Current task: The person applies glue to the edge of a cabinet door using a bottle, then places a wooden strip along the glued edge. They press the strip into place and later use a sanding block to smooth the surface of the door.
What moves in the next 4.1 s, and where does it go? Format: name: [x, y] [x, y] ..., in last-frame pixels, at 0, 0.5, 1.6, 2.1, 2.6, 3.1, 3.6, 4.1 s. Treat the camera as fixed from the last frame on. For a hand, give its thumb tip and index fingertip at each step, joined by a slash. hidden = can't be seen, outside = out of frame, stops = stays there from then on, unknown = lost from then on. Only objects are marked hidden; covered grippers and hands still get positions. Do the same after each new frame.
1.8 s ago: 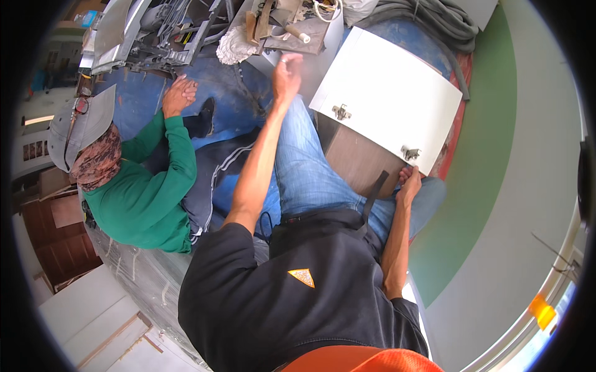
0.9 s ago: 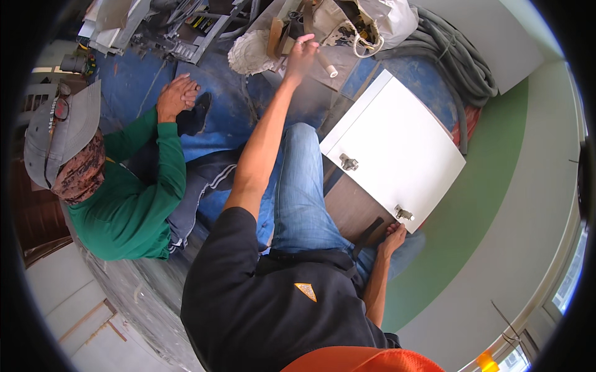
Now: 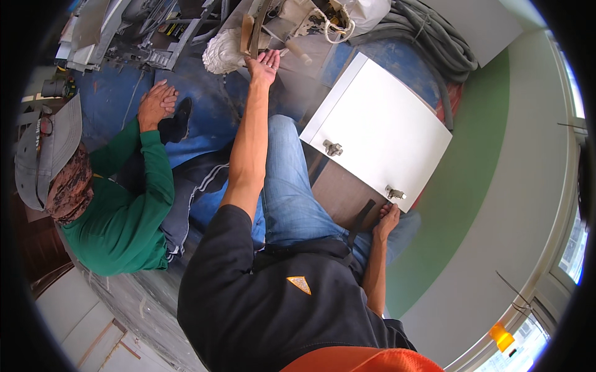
flat metal blade with tape-wrapped handle: [258, 33] [258, 25] [323, 114] [394, 198] [409, 224] [390, 205] stops
left hand: [245, 55]/[262, 55] [256, 44]/[263, 45] [316, 160]/[315, 160] [372, 230]/[369, 229] [387, 215]/[401, 208] [371, 211]/[384, 204] [385, 205]/[394, 174] [385, 209]/[404, 175]
right hand: [397, 204]/[388, 204] [396, 204]/[387, 204] [383, 200]/[382, 192] [415, 208]/[413, 199] [412, 219]/[421, 210] [392, 221]/[408, 204] [390, 220]/[403, 204] [390, 218]/[402, 203]

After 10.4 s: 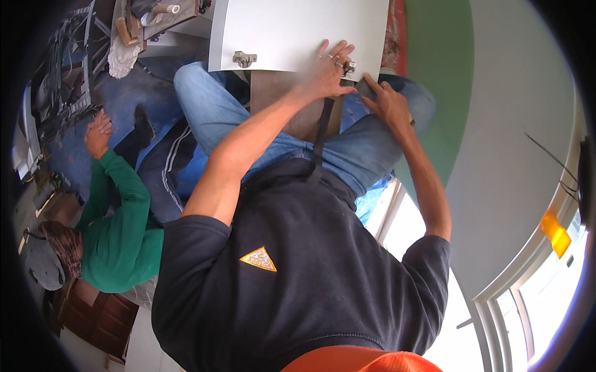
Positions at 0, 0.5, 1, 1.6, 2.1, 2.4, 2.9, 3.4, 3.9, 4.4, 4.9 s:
flat metal blade with tape-wrapped handle: [367, 89] [366, 89] [366, 88] [364, 90] [363, 90] [362, 86] [360, 90] [367, 93] [394, 94] [358, 93] [354, 92]
left hand: [353, 92]/[344, 65] [354, 89]/[346, 64] [352, 90]/[340, 63] [353, 90]/[345, 61] [352, 92]/[345, 58] [353, 89]/[347, 56] [349, 91]/[349, 60] [352, 88]/[348, 58] [356, 79]/[352, 57] [338, 85]/[351, 51] [344, 89]/[353, 51]
right hand: [364, 98]/[366, 74] [364, 98]/[365, 74] [360, 97]/[365, 73] [359, 97]/[363, 75] [359, 100]/[364, 75] [359, 95]/[363, 70] [356, 98]/[363, 76] [361, 102]/[371, 79] [384, 97]/[405, 82] [355, 102]/[363, 80] [351, 102]/[360, 79]

